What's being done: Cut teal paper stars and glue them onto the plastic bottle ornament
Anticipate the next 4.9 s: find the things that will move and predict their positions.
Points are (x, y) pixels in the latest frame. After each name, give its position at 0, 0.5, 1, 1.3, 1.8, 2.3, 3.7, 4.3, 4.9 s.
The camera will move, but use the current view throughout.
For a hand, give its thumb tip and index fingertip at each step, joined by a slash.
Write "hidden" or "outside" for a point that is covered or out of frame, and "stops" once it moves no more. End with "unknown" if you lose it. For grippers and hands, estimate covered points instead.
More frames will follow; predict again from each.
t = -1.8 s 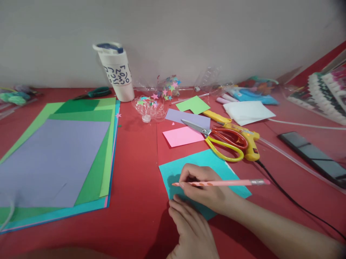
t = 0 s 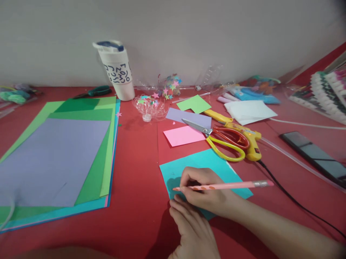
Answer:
pink pencil: (223, 186) (222, 188) (226, 190) (229, 192) (232, 191) (232, 190) (228, 189) (227, 191) (218, 177)
large teal paper sheet: (205, 181) (205, 182) (205, 182) (205, 182) (205, 181) (205, 181) (205, 181) (206, 181) (199, 188)
right hand: (182, 189)/(187, 194) (180, 189)/(184, 194) (182, 189)/(187, 193) (183, 187)/(187, 192) (183, 186)/(190, 191) (183, 185)/(190, 191) (182, 189)/(187, 197) (184, 191)/(189, 195) (194, 159)/(186, 158)

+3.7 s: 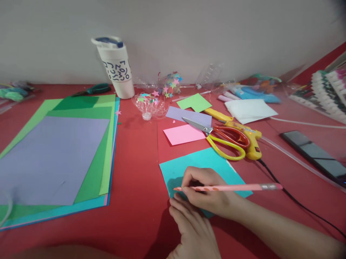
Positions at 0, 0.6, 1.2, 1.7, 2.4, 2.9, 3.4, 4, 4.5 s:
pink pencil: (228, 188) (228, 190) (228, 177) (239, 181) (225, 179) (196, 143) (193, 145) stops
large teal paper sheet: (205, 180) (206, 180) (199, 186) (218, 196) (217, 191) (211, 191) (215, 189) (184, 131) (108, 80)
scissors with yellow and red handles: (215, 135) (215, 135) (215, 135) (215, 135) (215, 135) (215, 135) (215, 132) (218, 158) (213, 172)
left hand: (199, 225)/(188, 204) (200, 225)/(188, 204) (196, 221)/(186, 201) (174, 180)/(174, 181) (174, 187)/(175, 172) (174, 198)/(172, 178) (179, 172)/(174, 170) (163, 152)/(154, 151) (127, 134)/(119, 133)
right hand: (182, 188)/(187, 195) (184, 189)/(189, 194) (194, 158)/(186, 156) (200, 158)/(191, 159) (196, 163)/(190, 160) (203, 148)/(198, 143) (218, 135)/(220, 130) (211, 170)/(215, 162) (210, 193)/(216, 191)

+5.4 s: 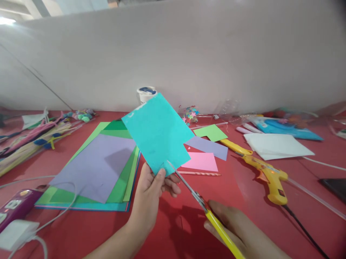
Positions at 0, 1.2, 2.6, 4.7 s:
large teal paper sheet: (158, 134) (184, 144) (201, 159) (194, 153)
scissors with yellow and red handles: (210, 214) (224, 214) (221, 221) (217, 214)
left hand: (165, 167)/(165, 168) (153, 161)/(154, 144) (161, 171)/(166, 154) (171, 176)/(169, 153)
right hand: (200, 219)/(214, 229) (220, 233)/(228, 235) (215, 234)/(226, 239) (217, 230)/(211, 216)

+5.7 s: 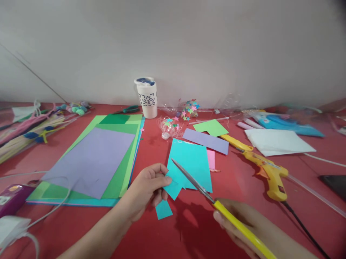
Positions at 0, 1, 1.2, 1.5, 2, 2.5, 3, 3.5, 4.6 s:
scissors with yellow and red handles: (216, 204) (233, 179) (229, 183) (233, 187) (231, 193) (219, 210) (218, 214) stops
small teal paper piece with pencil outline: (174, 184) (202, 187) (200, 190) (200, 192) (178, 163) (165, 154) (167, 160) stops
left hand: (172, 176)/(166, 177) (205, 192)/(195, 192) (203, 195)/(193, 197) (198, 198)/(188, 199) (181, 172)/(174, 174) (167, 161)/(164, 168) (172, 167)/(171, 176) (171, 168)/(170, 176) (172, 170)/(171, 179)
right hand: (214, 209)/(228, 228) (208, 186)/(221, 183) (206, 191)/(218, 188) (210, 191)/(222, 189) (211, 197)/(220, 198) (212, 225)/(220, 229) (216, 237)/(210, 231) (214, 234)/(206, 228) (210, 228)/(207, 232)

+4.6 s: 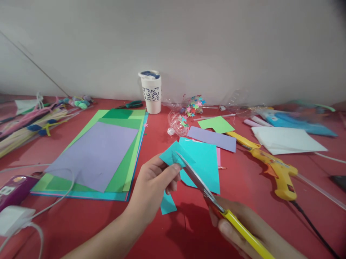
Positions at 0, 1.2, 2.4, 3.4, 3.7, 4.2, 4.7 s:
small teal paper piece with pencil outline: (174, 156) (173, 156) (181, 163) (183, 166) stops
left hand: (179, 165)/(178, 173) (179, 163)/(176, 173) (183, 164)/(178, 170) (185, 168)/(184, 176) stops
right hand: (220, 225)/(213, 228) (216, 218)/(222, 223) (220, 225)/(219, 227) (220, 222)/(228, 231) (219, 224)/(218, 231) (217, 222)/(219, 232) (213, 211)/(223, 226)

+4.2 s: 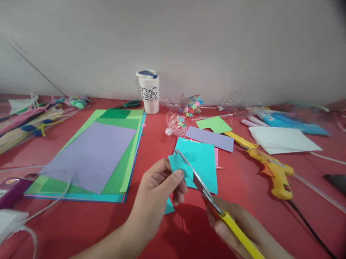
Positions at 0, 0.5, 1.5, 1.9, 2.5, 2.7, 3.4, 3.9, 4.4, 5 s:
scissors with yellow and red handles: (223, 215) (225, 212) (237, 188) (226, 205) (223, 214) stops
small teal paper piece with pencil outline: (181, 167) (181, 166) (205, 188) (173, 156) stops
left hand: (183, 169)/(181, 178) (182, 167)/(179, 177) (208, 194)/(198, 203) (172, 160)/(167, 171) (170, 161)/(168, 172) (171, 162)/(169, 173) (171, 161)/(169, 175) (172, 163)/(170, 176) (176, 165)/(171, 175) (173, 164)/(167, 175)
right hand: (214, 224)/(217, 234) (211, 212)/(220, 227) (212, 194)/(219, 213) (223, 224)/(219, 215) (216, 232)/(218, 236) (214, 229)/(221, 238) (212, 223)/(225, 236) (215, 229)/(227, 238) (214, 226)/(225, 234) (217, 233)/(219, 237)

